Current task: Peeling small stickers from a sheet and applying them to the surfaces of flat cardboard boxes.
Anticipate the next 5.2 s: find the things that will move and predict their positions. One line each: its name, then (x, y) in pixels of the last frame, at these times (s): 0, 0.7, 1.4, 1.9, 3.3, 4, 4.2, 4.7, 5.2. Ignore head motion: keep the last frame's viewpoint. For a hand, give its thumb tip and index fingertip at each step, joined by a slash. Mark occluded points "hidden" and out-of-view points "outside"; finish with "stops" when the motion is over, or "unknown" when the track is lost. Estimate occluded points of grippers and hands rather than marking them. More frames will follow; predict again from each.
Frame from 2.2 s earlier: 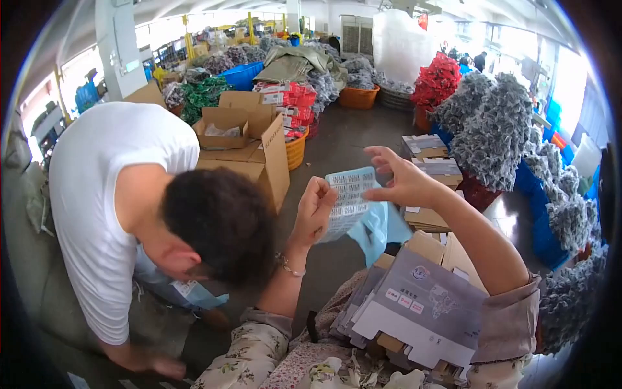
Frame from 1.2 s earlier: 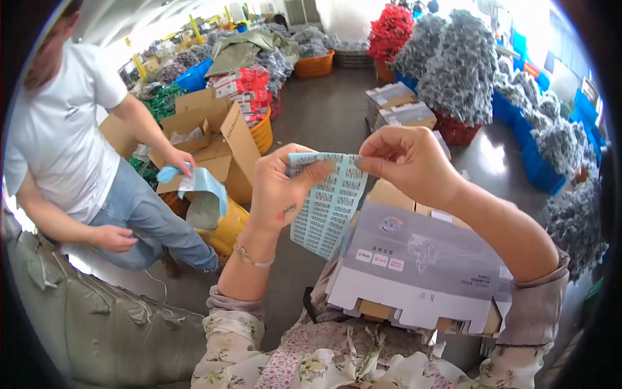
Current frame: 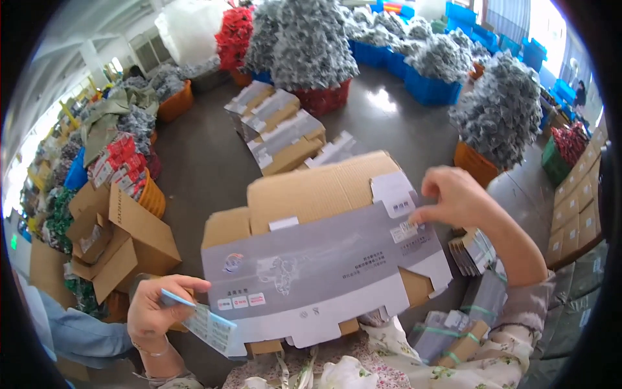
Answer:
blue sticker sheet: (206, 324) (191, 334) (297, 299) (298, 315) (309, 305) (307, 319) (306, 317) (300, 323) (302, 321)
flat gray cardboard box: (321, 253) (351, 175) hidden hidden hidden hidden hidden hidden hidden
small printed sticker: (409, 229) (442, 174) hidden hidden hidden hidden hidden hidden hidden
small printed sticker: hidden hidden (348, 225) (400, 227) hidden hidden hidden hidden hidden
small printed sticker: hidden hidden hidden hidden (358, 224) (403, 234) stops
left hand: (194, 314)/(193, 306) (167, 328)/(169, 328) (326, 230)/(322, 232) (330, 254)/(323, 256) (352, 242)/(348, 241) (356, 262)/(335, 267) (354, 261)/(333, 265) (360, 261)/(350, 261) (356, 265)/(350, 266)
right hand: (421, 209)/(432, 194) (454, 172)/(445, 164) (436, 188)/(429, 180) (409, 227)/(415, 223) (456, 197)/(451, 196) (407, 237)/(419, 230) (415, 229)/(434, 220) (410, 223)/(426, 205) (423, 226)/(425, 217)

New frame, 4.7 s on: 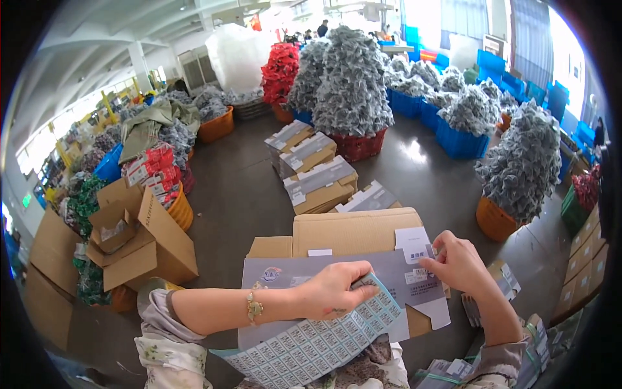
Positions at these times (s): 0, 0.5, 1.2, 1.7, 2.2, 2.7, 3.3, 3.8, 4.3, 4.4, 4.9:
blue sticker sheet: (316, 340) (319, 338) (352, 326) (336, 307) (340, 312) (326, 333) (329, 335) (339, 336) (350, 314) (345, 318) (354, 322)
flat gray cardboard box: (348, 274) (348, 274) (372, 254) (447, 261) hidden hidden hidden hidden hidden hidden hidden
flat gray cardboard box: hidden hidden hidden (351, 276) (351, 276) (351, 276) (351, 276) (358, 272) (463, 231) (453, 252) hidden
small printed sticker: (421, 273) (421, 273) (448, 262) hidden hidden hidden hidden hidden hidden hidden hidden
small printed sticker: hidden hidden hidden hidden (397, 263) (417, 274) (420, 275) (432, 266) hidden hidden hidden
left hand: (378, 291)/(369, 291) (374, 293)/(368, 295) (371, 286)/(366, 276) (379, 268)/(378, 254) (381, 263)/(373, 260) (368, 292)/(359, 289) (370, 299)/(362, 295) (396, 300)/(388, 296) (392, 273)/(389, 271) (385, 274)/(381, 271) (396, 280)/(387, 280)
right hand: (425, 264)/(441, 249) (436, 268)/(439, 260) (465, 250)/(454, 240) (463, 266)/(462, 263) (408, 268)/(404, 257) (423, 269)/(429, 265) (437, 262)/(441, 264) (441, 252)/(438, 248) (490, 265)/(489, 264) (474, 267)/(472, 269) (419, 269)/(421, 263)

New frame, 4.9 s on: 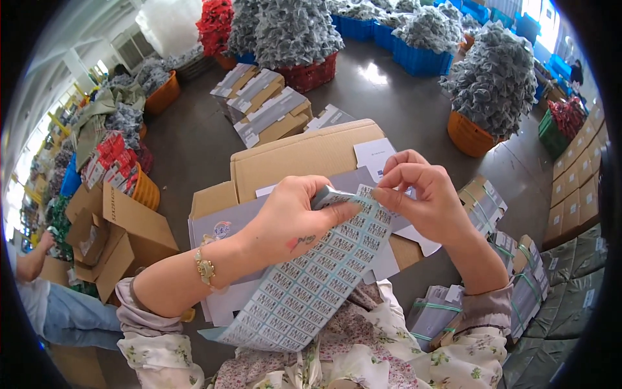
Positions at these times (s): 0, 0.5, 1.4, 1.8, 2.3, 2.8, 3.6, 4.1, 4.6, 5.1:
blue sticker sheet: (311, 274) (297, 292) (296, 279) (301, 283) (296, 290) (306, 294) (309, 283) (285, 262) (310, 259) (311, 256)
flat gray cardboard box: hidden hidden (306, 211) (306, 211) (306, 211) (315, 202) (311, 190) (420, 178) hidden hidden
small printed sticker: (366, 193) (392, 194) hidden hidden hidden hidden hidden hidden hidden hidden
small printed sticker: hidden (335, 213) (334, 202) (360, 193) (385, 194) (392, 188) (398, 168) hidden hidden hidden
left hand: (353, 214)/(343, 215) (345, 230)/(332, 231) (336, 214)/(337, 211) (348, 225)/(344, 222) (340, 240)/(331, 239) (347, 241)/(337, 240) (339, 229)/(333, 221) (319, 197)/(317, 187) (339, 172)/(332, 180) (334, 186)/(325, 181)
right hand: (382, 195)/(384, 187) (406, 178)/(420, 172) (436, 159)/(430, 156) (373, 195)/(375, 196) (398, 182)/(411, 181) (404, 171)/(411, 181) (415, 165)/(404, 153) (437, 186)/(437, 186) (361, 189)/(364, 179) (368, 173)/(376, 170)

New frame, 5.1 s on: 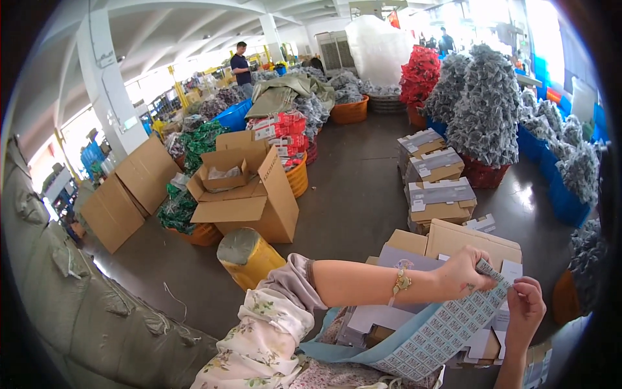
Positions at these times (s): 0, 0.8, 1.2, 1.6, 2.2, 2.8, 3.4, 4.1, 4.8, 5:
blue sticker sheet: (442, 326) (434, 336) (434, 338) (435, 337) (456, 313) (453, 332) (435, 339) (455, 336) (446, 336) (442, 342)
flat gray cardboard box: (447, 284) (447, 284) (447, 284) (447, 284) (529, 241) hidden hidden hidden hidden hidden
flat gray cardboard box: hidden hidden hidden hidden (447, 294) (447, 294) (447, 294) (466, 276) hidden hidden
small printed sticker: (506, 286) (503, 308) (505, 307) (505, 307) hidden hidden hidden hidden hidden hidden
small printed sticker: hidden hidden hidden hidden hidden (497, 299) (500, 314) hidden hidden hidden
left hand: (494, 287)/(490, 280) (470, 307)/(470, 301) (470, 310)/(468, 305) (471, 310)/(469, 305) (481, 281)/(479, 274) (495, 301)/(488, 301) (476, 310)/(468, 306) (499, 304)/(492, 300) (487, 308)/(479, 308) (484, 317)/(473, 316)
right hand: (512, 290)/(516, 291) (508, 311)/(512, 311) (513, 299)/(518, 302) (518, 297)/(521, 308) (552, 299)/(549, 295) (508, 302)/(506, 300) (514, 310)/(523, 314) (545, 294)/(541, 294) (520, 298)/(517, 293) (502, 304)/(503, 301)

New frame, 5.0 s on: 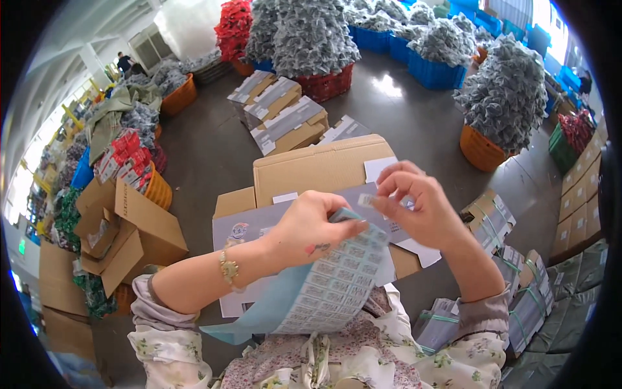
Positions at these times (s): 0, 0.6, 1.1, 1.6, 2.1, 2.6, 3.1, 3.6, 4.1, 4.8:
blue sticker sheet: (332, 280) (321, 283) (324, 274) (338, 252) (332, 275) (334, 271) (343, 266) (347, 269) (324, 256) (333, 267)
flat gray cardboard box: (326, 216) (326, 216) (412, 129) hidden hidden hidden hidden hidden hidden hidden
flat gray cardboard box: hidden hidden (324, 215) (324, 215) (324, 215) (324, 215) (324, 215) (324, 215) (416, 139) hidden
small printed sticker: (367, 200) (398, 203) hidden hidden hidden hidden hidden hidden hidden hidden
left hand: (364, 229)/(353, 234) (349, 236)/(342, 237) (340, 235)/(338, 220) (341, 207)/(341, 203) (340, 233)/(327, 237) (339, 239)/(329, 239) (338, 245)/(334, 238) (343, 248)/(341, 241) (306, 225)/(307, 216) (337, 218)/(337, 225)
right hand: (380, 204)/(381, 199) (405, 195)/(422, 192) (469, 173)/(469, 165) (417, 183)/(407, 180) (396, 198)/(405, 194) (401, 192)/(416, 197) (403, 188)/(407, 191) (412, 188)/(417, 182) (464, 175)/(463, 174) (364, 230)/(362, 211)

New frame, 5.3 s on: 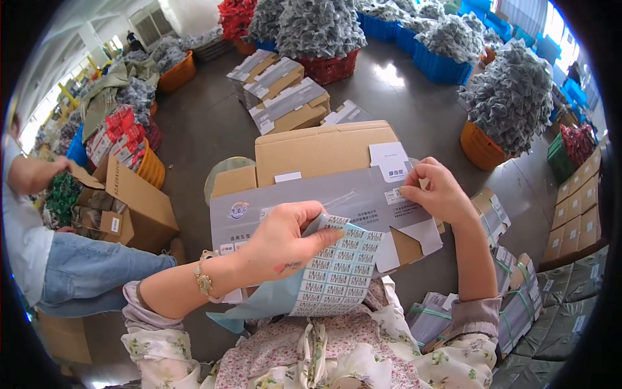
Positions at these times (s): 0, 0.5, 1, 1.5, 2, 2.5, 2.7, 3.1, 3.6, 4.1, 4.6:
blue sticker sheet: (332, 269) (349, 266) (349, 270) (351, 277) (332, 256) (332, 272) (335, 270) (336, 273) (336, 258) (343, 260) (323, 273)
flat gray cardboard box: (326, 204) (326, 204) (326, 204) (333, 185) (437, 189) hidden hidden hidden hidden hidden hidden
flat gray cardboard box: hidden hidden hidden hidden (325, 202) (325, 202) (325, 202) (325, 202) (453, 153) hidden hidden
small printed sticker: (398, 194) (410, 191) (410, 191) (428, 183) hidden hidden hidden hidden hidden hidden hidden
small printed sticker: hidden hidden hidden hidden (326, 196) (391, 184) (395, 184) (398, 184) hidden hidden hidden
small printed sticker: hidden hidden hidden hidden hidden hidden hidden hidden hidden (385, 204) (397, 193)
left hand: (339, 238)/(329, 239) (356, 235)/(346, 239) (364, 239)/(352, 240) (367, 248)/(360, 244) (333, 210)/(333, 204) (342, 234)/(337, 236) (342, 236)/(335, 237) (342, 236)/(334, 238) (325, 204)/(322, 196) (353, 221)/(352, 204) (330, 237)/(322, 235)
right hand: (406, 192)/(414, 187) (414, 182)/(423, 171) (422, 178)/(432, 179) (440, 184)/(432, 171) (458, 195)/(453, 191) (399, 187)/(403, 182) (401, 183)/(410, 179) (404, 178)/(419, 172) (476, 199)/(476, 197) (396, 205)/(387, 192) (402, 189)/(409, 186)

